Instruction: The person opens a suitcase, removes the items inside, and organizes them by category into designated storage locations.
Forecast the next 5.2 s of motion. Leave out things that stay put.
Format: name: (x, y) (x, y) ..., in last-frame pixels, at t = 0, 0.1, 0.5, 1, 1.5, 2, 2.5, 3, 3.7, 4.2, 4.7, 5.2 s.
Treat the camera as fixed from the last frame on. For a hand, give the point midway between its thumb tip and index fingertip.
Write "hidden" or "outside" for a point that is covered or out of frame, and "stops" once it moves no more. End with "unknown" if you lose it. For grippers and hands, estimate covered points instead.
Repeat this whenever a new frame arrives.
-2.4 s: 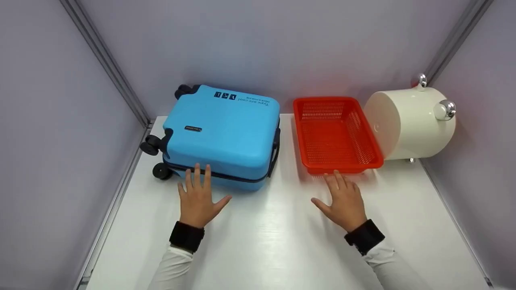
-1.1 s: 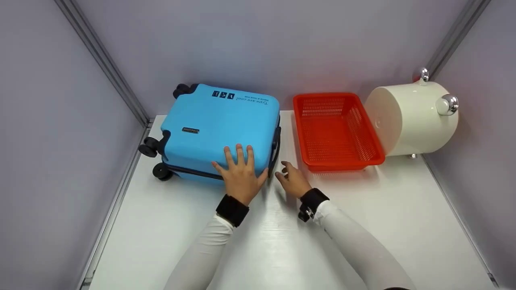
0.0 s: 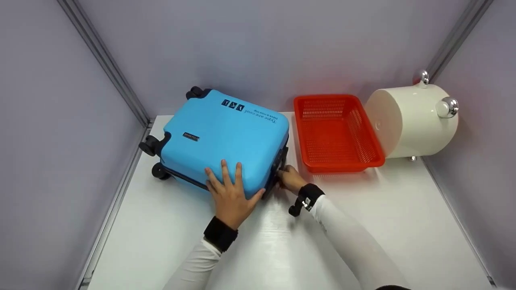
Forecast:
blue hard-shell suitcase: (224, 143) (225, 144) (227, 150) (236, 153) (237, 152) (236, 153) (237, 153) (238, 149) stops
left hand: (253, 176) (252, 177) (241, 184) (227, 187) (215, 184) (212, 181) (207, 177) (196, 166) (191, 159) (213, 189) (243, 208) (243, 206)
right hand: (278, 170) (277, 172) (269, 186) (263, 203) (280, 180) (282, 145) (280, 155) (273, 169) (268, 173) (293, 164) (294, 180) (291, 181)

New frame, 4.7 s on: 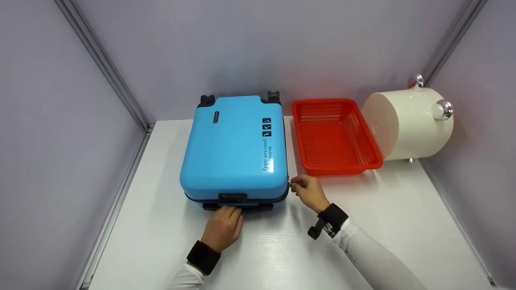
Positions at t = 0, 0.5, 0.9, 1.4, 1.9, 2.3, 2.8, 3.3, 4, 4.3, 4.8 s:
left hand: (243, 211) (243, 210) (244, 209) (244, 208) (245, 208) (246, 207) (247, 209) (255, 211) (255, 208) (251, 209) (229, 209)
right hand: (293, 183) (290, 184) (292, 187) (293, 198) (274, 209) (261, 209) (257, 211) (259, 174) stops

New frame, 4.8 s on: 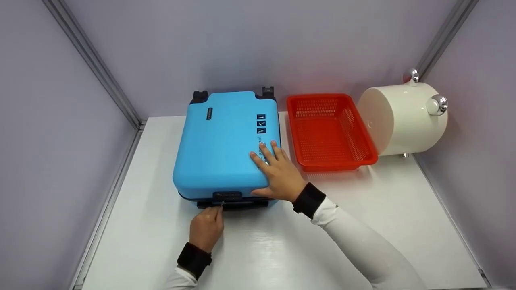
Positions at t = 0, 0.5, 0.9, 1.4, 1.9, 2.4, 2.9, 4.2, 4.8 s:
left hand: (223, 207) (201, 207) (192, 207) (183, 207) (180, 203) (181, 196) (178, 201) (176, 163) (190, 166)

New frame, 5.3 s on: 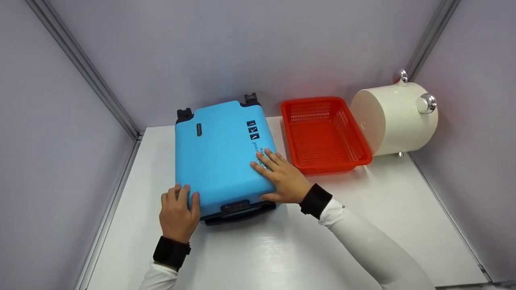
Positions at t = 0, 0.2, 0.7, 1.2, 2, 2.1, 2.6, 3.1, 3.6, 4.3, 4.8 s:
blue hard-shell suitcase: (225, 158) (222, 160) (220, 162) (221, 162) (222, 162) (222, 162) (221, 163) (220, 161) (215, 161) (215, 160) (219, 157)
left hand: (195, 187) (198, 191) (206, 195) (182, 164) (192, 158) (192, 158) (192, 162) (203, 174) (213, 186) (185, 175) (188, 175)
right hand: (256, 179) (259, 178) (265, 171) (250, 180) (233, 198) (234, 197) (240, 193) (255, 180) (266, 165) (249, 182) (255, 181)

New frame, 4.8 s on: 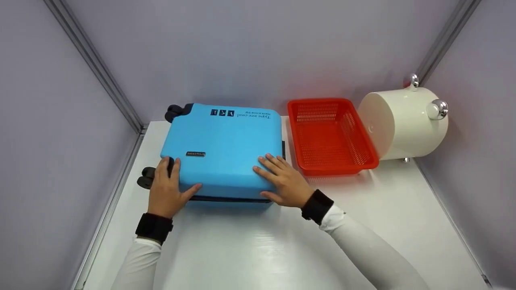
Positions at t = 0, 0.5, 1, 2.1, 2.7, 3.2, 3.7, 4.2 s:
blue hard-shell suitcase: (223, 154) (234, 147) stops
left hand: (191, 170) (209, 171) (205, 169) (205, 169) (205, 167) (205, 168) (205, 168) (210, 172)
right hand: (258, 180) (281, 158) (292, 176) (289, 189) (288, 191) (267, 195) (244, 197) (262, 162)

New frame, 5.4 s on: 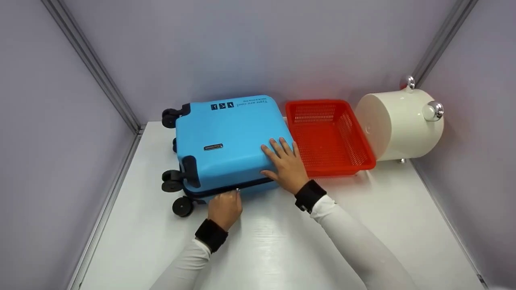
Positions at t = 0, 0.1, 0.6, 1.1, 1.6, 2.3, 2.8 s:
left hand: (238, 197) (237, 198) (220, 201) (195, 205) (184, 195) (178, 186) (174, 174)

